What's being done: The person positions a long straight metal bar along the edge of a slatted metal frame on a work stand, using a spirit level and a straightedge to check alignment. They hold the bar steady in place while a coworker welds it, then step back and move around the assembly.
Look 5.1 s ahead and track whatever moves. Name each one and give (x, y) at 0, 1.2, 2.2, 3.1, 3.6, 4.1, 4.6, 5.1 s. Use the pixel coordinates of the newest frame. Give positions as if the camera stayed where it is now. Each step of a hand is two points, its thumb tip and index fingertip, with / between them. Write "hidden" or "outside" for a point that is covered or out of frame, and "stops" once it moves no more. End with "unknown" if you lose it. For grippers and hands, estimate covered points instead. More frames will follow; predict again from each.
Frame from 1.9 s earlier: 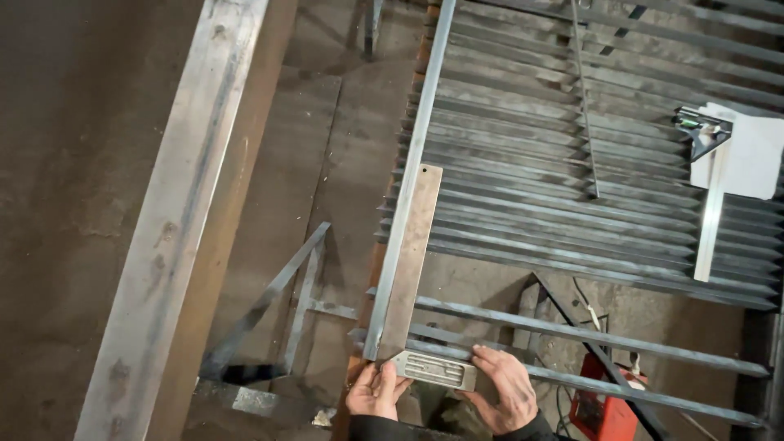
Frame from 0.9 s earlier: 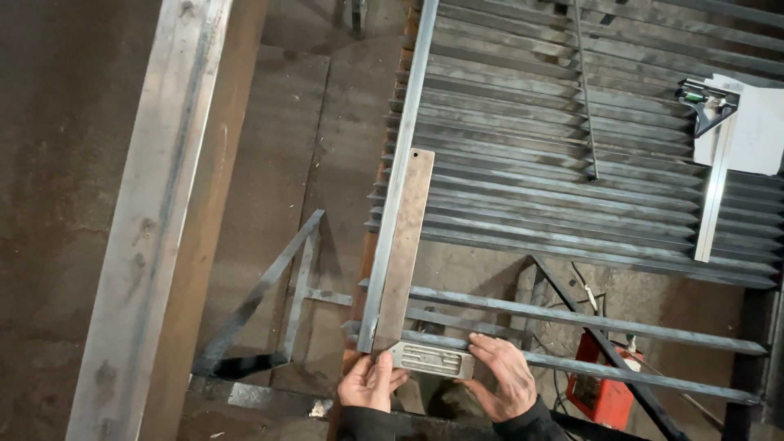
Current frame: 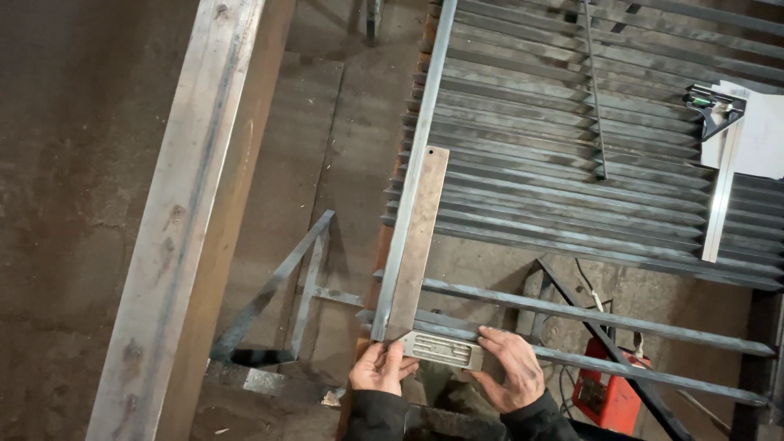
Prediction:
left hand: (395, 345)/(402, 343) (395, 347)/(398, 344) (392, 348)/(395, 347) (395, 346)/(397, 346) (405, 350)/(365, 325) (405, 355)/(373, 315) stops
right hand: (474, 371)/(485, 339) (437, 368)/(438, 324) (473, 375)/(496, 334) (457, 375)/(468, 328) stops

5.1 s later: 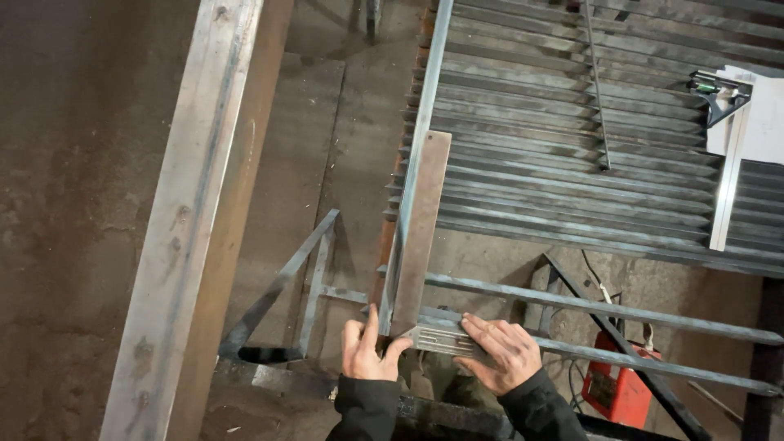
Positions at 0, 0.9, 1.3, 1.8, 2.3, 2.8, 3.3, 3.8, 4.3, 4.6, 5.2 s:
steel try square: (419, 240) (421, 245) (421, 246) (422, 236) (422, 237) (421, 237) (420, 236) (418, 235) (420, 236) (422, 234) (424, 214)
long straight metal bar: (416, 156) (420, 146) (421, 143) (418, 146) (420, 144) (418, 143) (418, 141) (416, 142) (417, 141) (418, 141) (430, 96)
left hand: (408, 340)/(373, 305) (407, 272)/(381, 276) (406, 272)/(380, 274) (432, 253)/(393, 248) (431, 252)/(393, 240) (432, 252)/(392, 239) (432, 250)/(390, 238) (431, 249)/(384, 226) stops
right hand: (461, 361)/(467, 316) (461, 366)/(469, 319) (461, 366)/(468, 318) (459, 366)/(465, 318) (460, 365)/(466, 318) (461, 364)/(465, 317) (461, 363)/(464, 316) (461, 362)/(465, 316) (469, 363)/(480, 312) (503, 282)/(514, 255) (457, 153)/(424, 121)

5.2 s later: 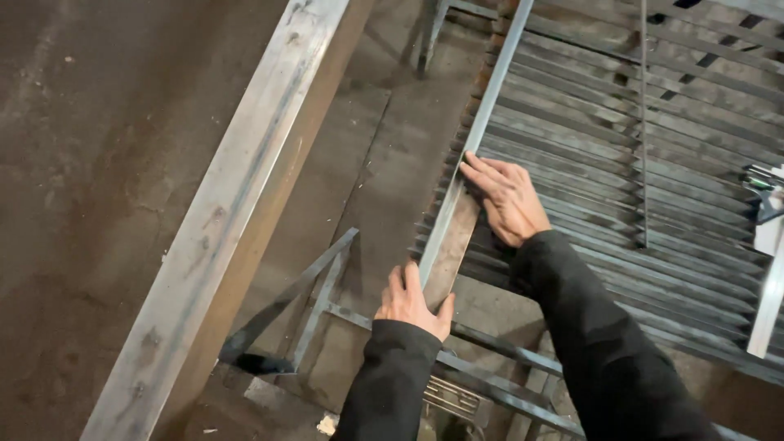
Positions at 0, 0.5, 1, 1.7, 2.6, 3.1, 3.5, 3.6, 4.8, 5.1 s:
long straight metal bar: (472, 146) (467, 142) (464, 144) (459, 139) stops
right hand: (490, 204)/(463, 169) (476, 209)/(456, 163) (466, 204)/(453, 166) (464, 203)/(450, 162) (463, 208)/(450, 166) stops

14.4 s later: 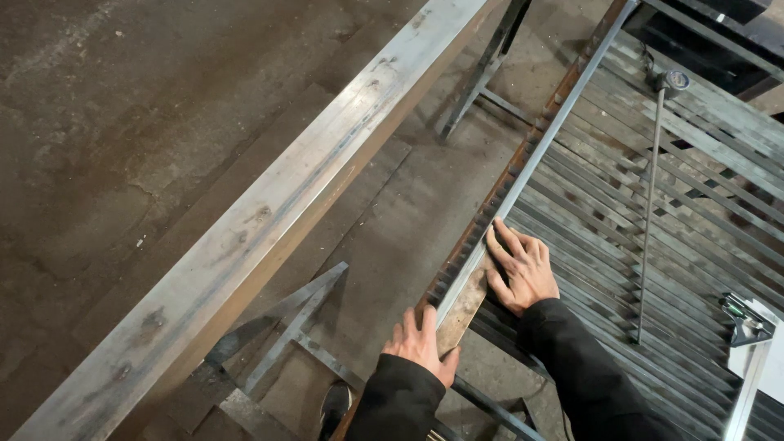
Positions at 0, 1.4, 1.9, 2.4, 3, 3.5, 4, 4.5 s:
steel try square: (462, 311) (462, 310) (462, 312) (463, 307) (459, 313) (443, 342) (431, 351) (435, 349)
long straight metal bar: (508, 203) (509, 203) (508, 206) (508, 205) (506, 205) (505, 205) (494, 215) (497, 215)
left hand: (453, 354)/(425, 307) (455, 351)/(428, 306) (453, 353)/(427, 307) (454, 354)/(426, 306) (448, 358)/(417, 310) outside/(310, 422) outside/(350, 422) (380, 438)/(351, 418)

